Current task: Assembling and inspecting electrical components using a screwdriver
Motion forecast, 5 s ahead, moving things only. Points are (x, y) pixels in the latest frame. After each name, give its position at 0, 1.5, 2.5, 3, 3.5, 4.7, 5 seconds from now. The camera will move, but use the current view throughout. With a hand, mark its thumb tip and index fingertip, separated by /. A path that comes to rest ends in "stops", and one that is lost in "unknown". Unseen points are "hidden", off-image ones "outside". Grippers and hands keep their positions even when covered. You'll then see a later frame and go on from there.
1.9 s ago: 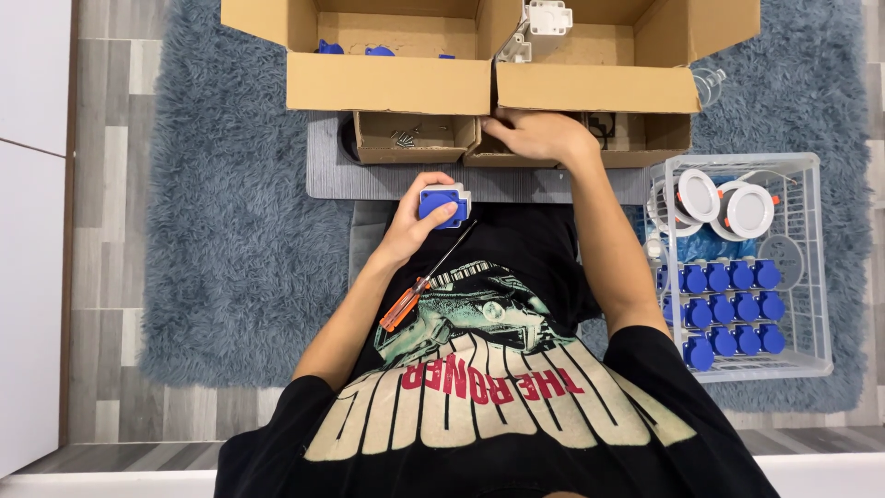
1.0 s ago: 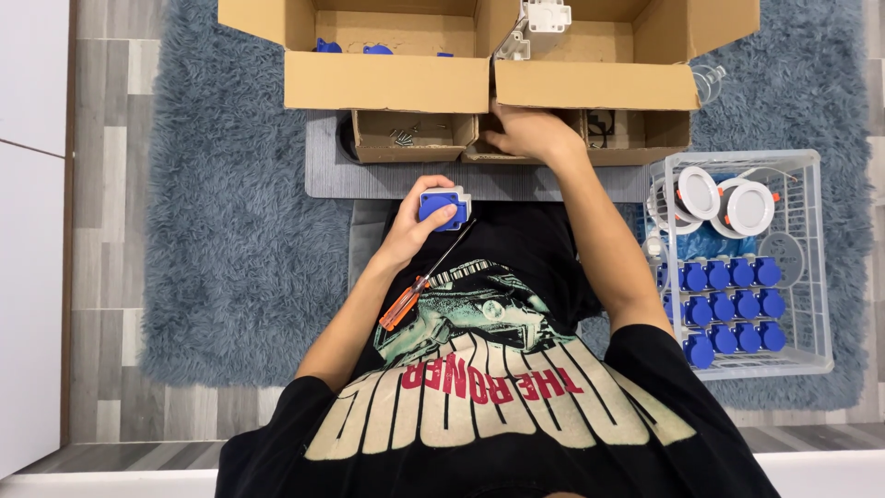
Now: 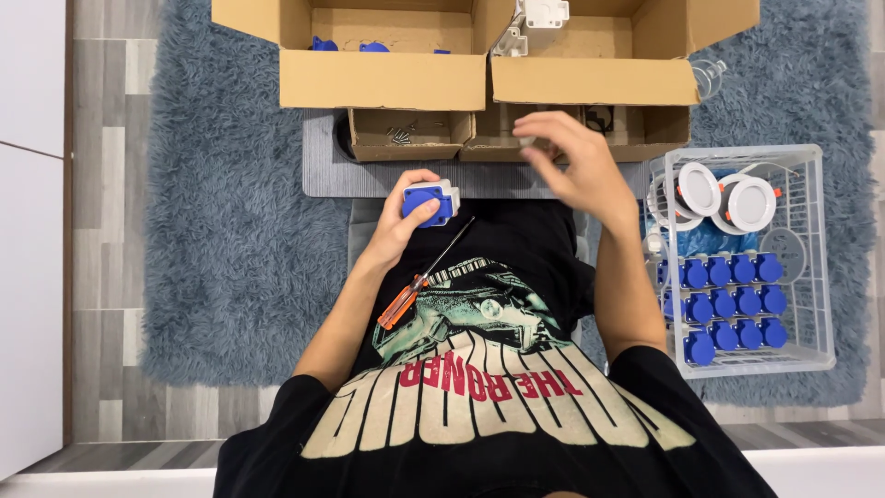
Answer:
blue and white socket: (429, 203) (450, 209) (480, 226) (466, 219) (466, 218) (448, 189) (452, 183)
left hand: (443, 208)/(442, 181) (472, 222)/(460, 185) (491, 250)/(496, 211) (481, 250)/(483, 208) (484, 245)/(480, 203) (457, 211)/(449, 166) (465, 203)/(449, 165)
right hand: (526, 147)/(513, 134) (478, 213)/(481, 202) (494, 182)/(473, 208) (491, 189)/(479, 218) (491, 191)/(481, 218) (451, 262)/(447, 259) (434, 277)/(421, 272)

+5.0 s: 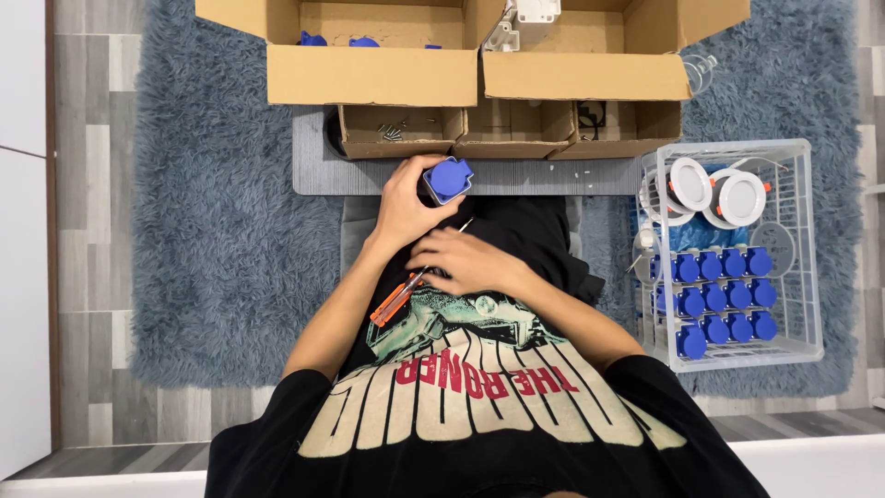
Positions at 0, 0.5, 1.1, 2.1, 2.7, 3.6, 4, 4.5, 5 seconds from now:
orange-handled screwdriver: (407, 288) (407, 290) (434, 278) (475, 126) (470, 132) (459, 133) (515, 113) (535, 116) (544, 112)
left hand: (460, 200)/(444, 162) (469, 202)/(444, 153) (457, 210)/(457, 163) (466, 209)/(450, 165) (463, 207)/(452, 164) (459, 207)/(451, 174) (412, 167)/(392, 127) (410, 143)/(411, 121) (401, 126)/(402, 115)
right hand: (429, 275)/(416, 270) (422, 290)/(408, 282) (443, 279)/(430, 277) (487, 127)/(517, 97) (478, 134)/(499, 97) (469, 138)/(496, 108) (547, 108)/(589, 89) (580, 107)/(624, 87) (590, 103)/(637, 86)

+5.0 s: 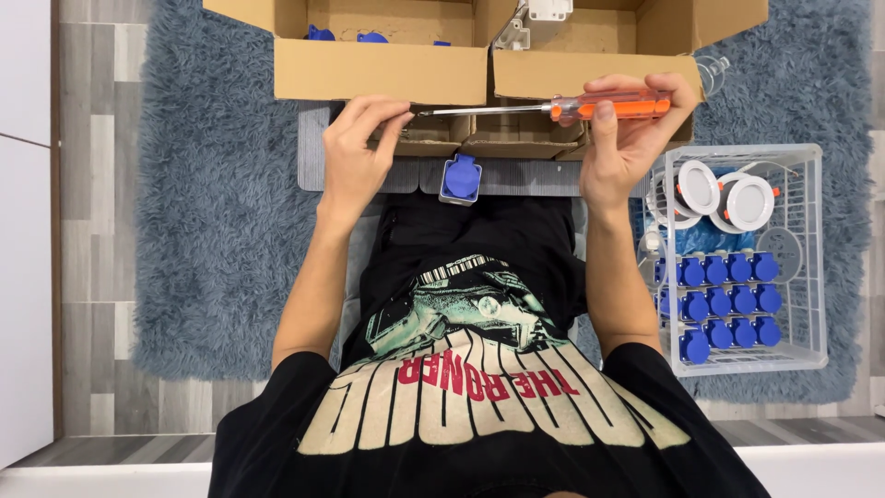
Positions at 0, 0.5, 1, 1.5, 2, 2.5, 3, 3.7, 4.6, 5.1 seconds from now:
orange-handled screwdriver: (556, 108) (559, 113) (552, 123) (581, 120) (573, 114) (543, 113) (520, 116) (514, 128) (511, 134) (510, 138)
small metal screw: (416, 113) (419, 123) (410, 129) (456, 157) (473, 165) (476, 162) (473, 169) (472, 173) (472, 174) hidden
left hand: (406, 118)/(407, 107) (414, 134)/(414, 119) (408, 135)/(405, 125) (466, 196)/(455, 154) (472, 204)/(463, 166) (477, 204)/(465, 164) (477, 207)/(466, 167) stops
right hand: (601, 99)/(650, 82) (608, 103)/(658, 85) (590, 123)/(651, 97) (609, 107)/(697, 57) (589, 90)/(658, 51) (548, 103)/(593, 47) (505, 113)/(545, 46) (507, 145)/(524, 70) (492, 140)/(510, 80) (523, 150)/(512, 82)

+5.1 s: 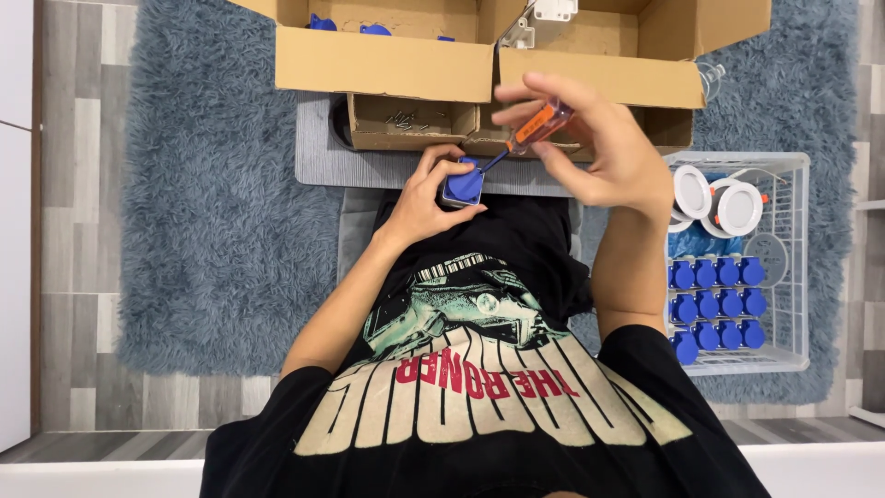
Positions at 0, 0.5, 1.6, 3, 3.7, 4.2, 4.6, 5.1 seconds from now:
orange-handled screwdriver: (524, 136) (527, 127) (524, 132) (521, 137) (524, 135) (512, 153) (520, 136) (515, 116)
right hand: (534, 148)/(530, 80) (495, 121)/(528, 61) (535, 143)/(524, 74) (516, 150)/(518, 80) (507, 145)/(517, 90) (503, 157)/(511, 104) (510, 144)/(534, 87) (512, 130)/(509, 80)

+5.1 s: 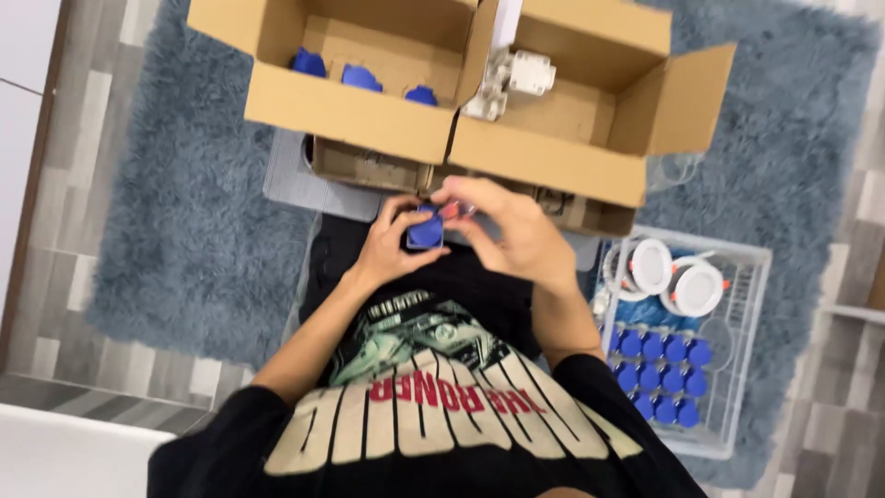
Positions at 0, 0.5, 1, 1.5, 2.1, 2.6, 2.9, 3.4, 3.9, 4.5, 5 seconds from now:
orange-handled screwdriver: (451, 210) (443, 208) (438, 212) (431, 196) (487, 225) (488, 247) (492, 251) (495, 246) (500, 242) (525, 223) (486, 209)
small metal screw: hidden hidden hidden hidden (376, 175) (373, 217) (381, 225) (377, 220) (380, 221) (439, 224) (431, 233)
left hand: (445, 249)/(431, 214) (437, 246)/(426, 211) (427, 247)/(421, 210) (434, 244)/(408, 202) (385, 215)/(369, 193) (376, 221)/(382, 203) (377, 221)/(380, 212) (376, 220)/(378, 213) (383, 223)/(388, 213) (435, 243)/(428, 208) (437, 244)/(433, 217)
right hand: (450, 219)/(446, 180) (440, 216)/(461, 174) (464, 217)/(485, 221) (434, 200)/(455, 188) (514, 241)/(557, 240) (527, 261)/(569, 254) (534, 264)/(573, 258) (538, 261)/(575, 253) (541, 252)/(586, 241) (557, 212)/(604, 220) (499, 205)/(527, 179)

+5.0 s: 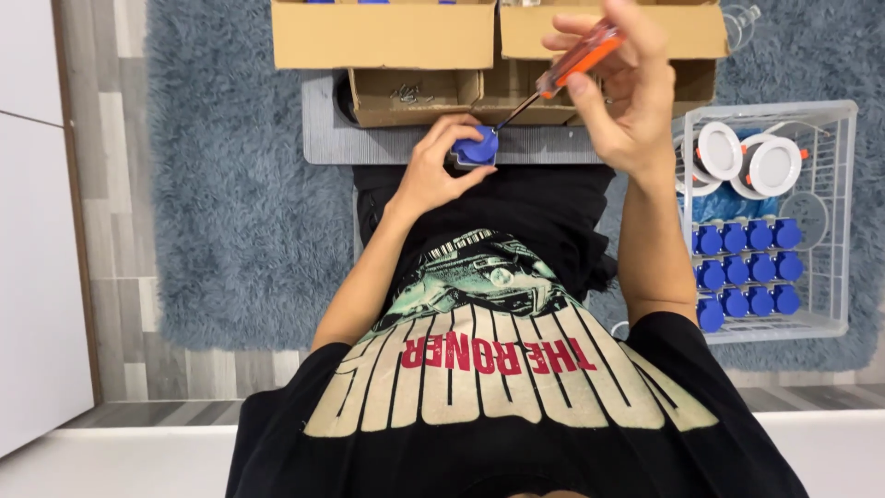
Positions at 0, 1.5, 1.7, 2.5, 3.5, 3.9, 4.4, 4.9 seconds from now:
orange-handled screwdriver: (556, 77) (529, 82) (528, 87) (529, 86) (526, 85) (530, 89) (530, 86) (530, 98)
right hand: (567, 75)/(609, 7) (534, 91)/(526, 17) (537, 105)/(529, 21) (531, 99)/(520, 21) (509, 91)/(519, 22) (528, 91)/(514, 14) (499, 83)/(520, 20) (534, 114)/(519, 35)

